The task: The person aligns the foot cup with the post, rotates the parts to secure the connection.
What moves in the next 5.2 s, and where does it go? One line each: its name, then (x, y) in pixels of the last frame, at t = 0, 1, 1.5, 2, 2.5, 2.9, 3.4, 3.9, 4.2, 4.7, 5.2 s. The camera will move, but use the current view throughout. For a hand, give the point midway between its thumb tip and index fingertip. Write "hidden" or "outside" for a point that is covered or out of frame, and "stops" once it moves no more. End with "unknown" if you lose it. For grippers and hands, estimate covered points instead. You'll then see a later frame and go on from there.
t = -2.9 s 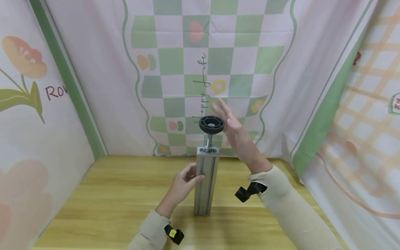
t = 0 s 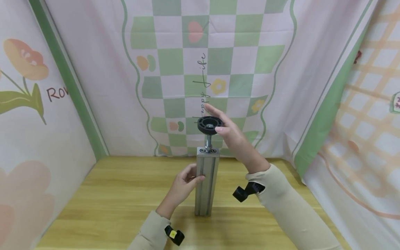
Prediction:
right hand: (219, 116) (219, 121) (213, 121) (215, 114) (222, 112) (221, 116) (220, 121) (215, 126) (211, 126) (222, 115) (222, 114)

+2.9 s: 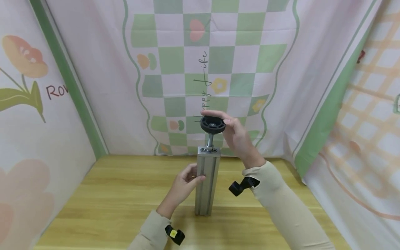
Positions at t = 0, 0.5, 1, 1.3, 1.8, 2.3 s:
right hand: (223, 116) (222, 121) (216, 125) (212, 126) (224, 115) (224, 113)

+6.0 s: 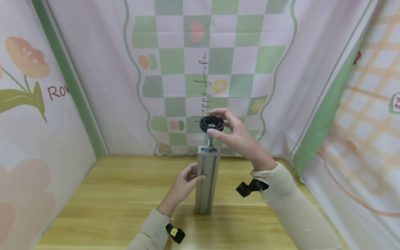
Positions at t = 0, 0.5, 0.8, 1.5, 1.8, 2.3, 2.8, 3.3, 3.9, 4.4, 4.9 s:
right hand: (218, 122) (213, 120) (220, 113) (224, 117) (223, 117) (222, 121) (218, 123) (220, 118) (224, 114) (223, 118) (222, 120)

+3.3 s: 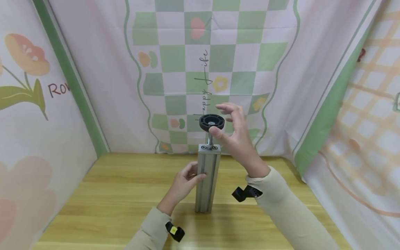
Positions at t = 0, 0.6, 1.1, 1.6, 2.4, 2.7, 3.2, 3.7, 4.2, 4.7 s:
right hand: (221, 116) (225, 112) (224, 116) (223, 118) (215, 119) (219, 111) (219, 115) (216, 118) (213, 121) (214, 114)

